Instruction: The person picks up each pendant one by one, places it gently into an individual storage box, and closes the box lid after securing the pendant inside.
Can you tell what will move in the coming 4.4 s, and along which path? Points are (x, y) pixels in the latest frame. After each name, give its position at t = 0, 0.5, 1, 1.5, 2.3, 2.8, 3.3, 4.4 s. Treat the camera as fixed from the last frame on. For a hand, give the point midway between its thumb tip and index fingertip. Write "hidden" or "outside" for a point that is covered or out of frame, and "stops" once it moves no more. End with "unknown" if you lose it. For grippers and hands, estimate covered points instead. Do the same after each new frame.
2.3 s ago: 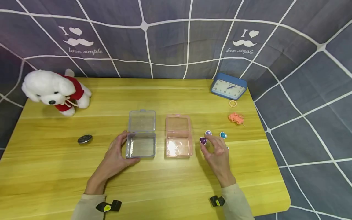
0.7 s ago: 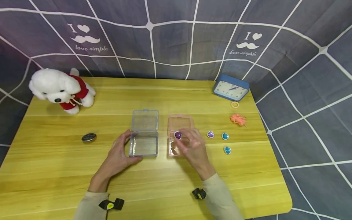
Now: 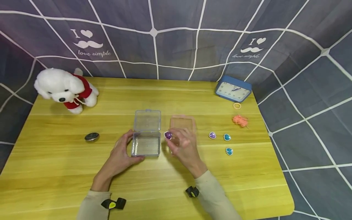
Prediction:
purple gem pendant: (168, 135) (160, 135) (151, 136) (144, 138) (139, 140) (139, 142) (139, 142) (141, 144)
right hand: (164, 136) (156, 136) (147, 137) (140, 139) (135, 140) stops

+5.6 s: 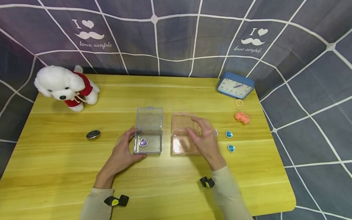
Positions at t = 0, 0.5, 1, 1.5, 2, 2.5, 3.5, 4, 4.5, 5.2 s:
purple gem pendant: (216, 133) (216, 133) (216, 133) (216, 133) (216, 133) (215, 132) (214, 132) (214, 132) (214, 129) (214, 124)
right hand: (185, 124) (213, 130) (213, 131) (212, 130) (211, 131) (211, 131) (210, 132) (210, 131) (209, 129) (210, 124)

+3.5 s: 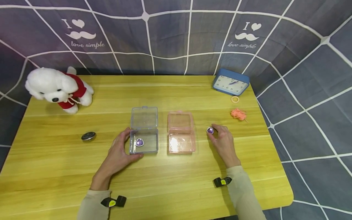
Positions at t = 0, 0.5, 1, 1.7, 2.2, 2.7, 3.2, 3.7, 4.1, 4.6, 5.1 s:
purple gem pendant: (210, 130) (210, 129) (210, 127) (209, 123) (209, 121) (207, 120) (199, 121) (187, 121) (178, 122) (167, 124) (156, 126)
right hand: (206, 129) (206, 129) (205, 127) (206, 122) (206, 120) (204, 120) (195, 121) (184, 122) (175, 123) (165, 125) (153, 126)

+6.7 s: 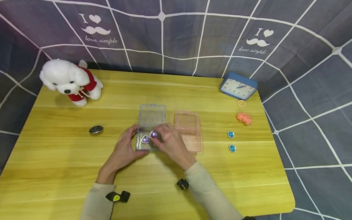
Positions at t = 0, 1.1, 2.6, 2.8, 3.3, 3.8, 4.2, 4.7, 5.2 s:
left hand: (141, 139) (142, 139) (142, 138) (141, 137) (180, 136) (186, 141) (183, 140) stops
right hand: (149, 134) (150, 137) (190, 127) (206, 128) (235, 143) (231, 144) stops

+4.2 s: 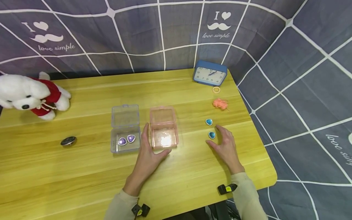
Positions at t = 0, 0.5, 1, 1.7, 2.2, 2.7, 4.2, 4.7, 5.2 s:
teal gem pendant: (212, 135) (212, 135) (212, 135) (212, 134) (210, 134) (205, 131) (190, 123) (181, 122) (166, 126)
right hand: (208, 133) (208, 134) (208, 134) (208, 133) (206, 133) (201, 130) (185, 122) (177, 122) (162, 126)

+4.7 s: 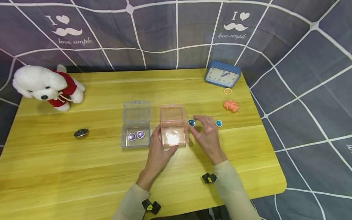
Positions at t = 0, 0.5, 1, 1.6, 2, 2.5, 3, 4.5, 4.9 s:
teal gem pendant: (191, 122) (176, 126) (168, 128) (167, 131) stops
right hand: (187, 122) (172, 126) (164, 129) (162, 131) (162, 131) (162, 131) (164, 129) (216, 122) (216, 122)

